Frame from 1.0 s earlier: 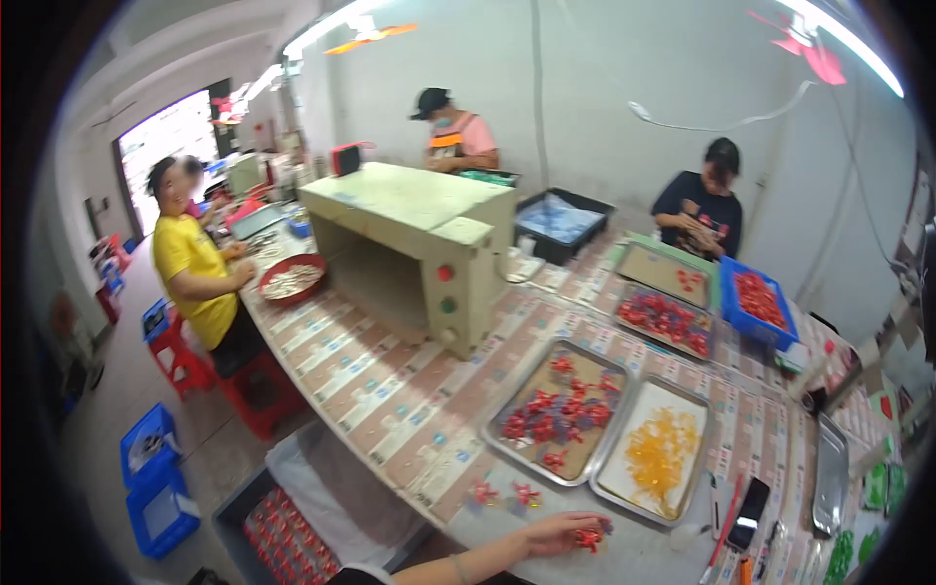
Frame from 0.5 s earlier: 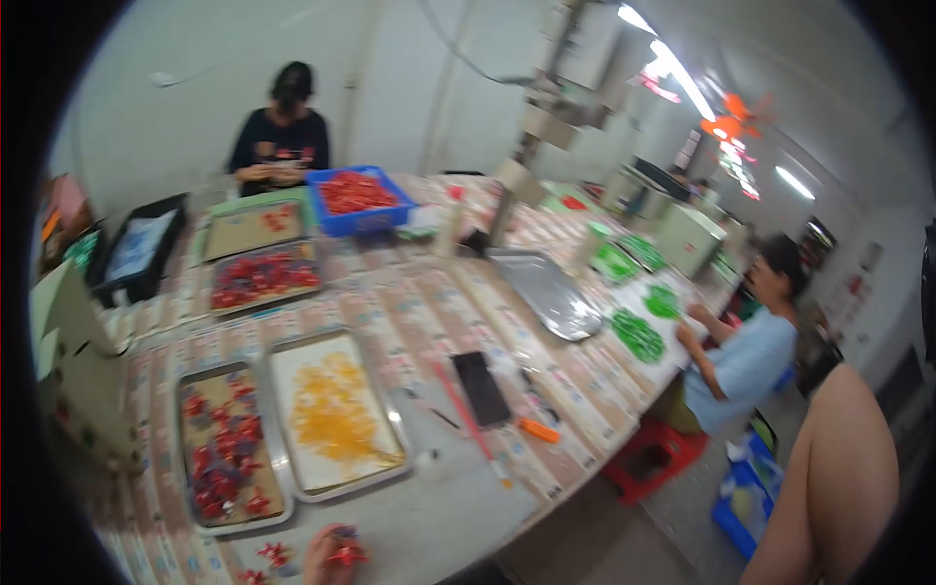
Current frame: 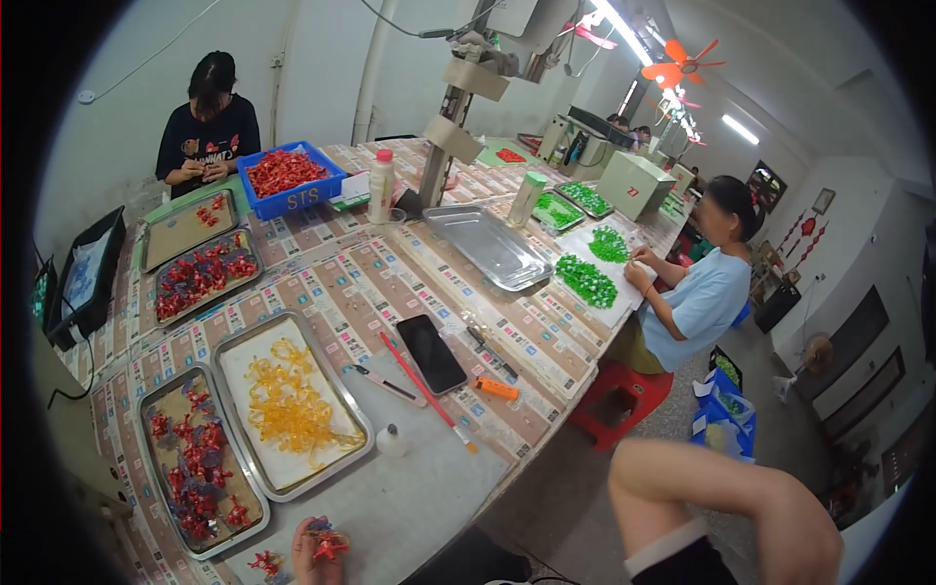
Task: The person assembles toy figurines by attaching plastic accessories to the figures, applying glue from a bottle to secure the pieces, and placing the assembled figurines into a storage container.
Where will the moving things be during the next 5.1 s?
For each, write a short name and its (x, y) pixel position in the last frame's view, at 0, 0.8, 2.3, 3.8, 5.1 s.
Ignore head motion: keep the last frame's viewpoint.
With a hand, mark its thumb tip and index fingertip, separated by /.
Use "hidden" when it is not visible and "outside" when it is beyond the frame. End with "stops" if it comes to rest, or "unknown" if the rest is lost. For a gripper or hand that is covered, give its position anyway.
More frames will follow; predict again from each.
red toy figurine with purple and yellow accessories: (326, 543) (308, 514) (329, 535) (377, 534) (349, 552)
white plastic glue bottle: (390, 442) (390, 442) (400, 519) (371, 458) (404, 525)
left hand: (308, 540)/(316, 515) (284, 513)/(287, 492) (304, 531)/(308, 507) (363, 521)/(360, 499) (326, 533)/(342, 515)

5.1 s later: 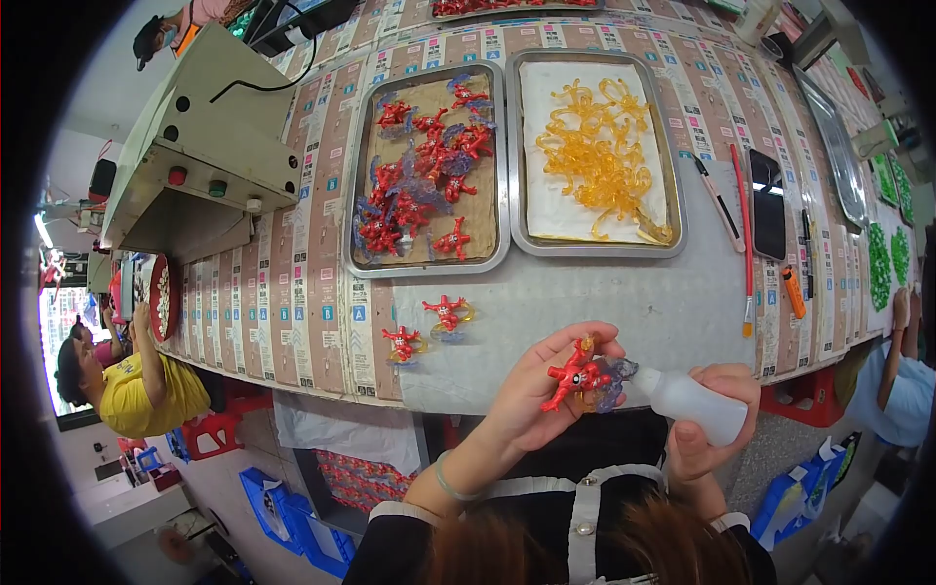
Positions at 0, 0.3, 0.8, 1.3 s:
red toy figurine with purple and yellow accessories: (584, 379) (585, 375) (583, 369) (557, 353)
white plastic glue bottle: (692, 402) (688, 409) (699, 401) (730, 265)
left hand: (575, 340)/(609, 328) (573, 338)/(606, 327) (573, 336)/(606, 325) (555, 326)/(593, 323)
right hand: (674, 431)/(714, 382) (661, 437)/(711, 388) (679, 428)/(725, 376) (734, 265)/(756, 258)

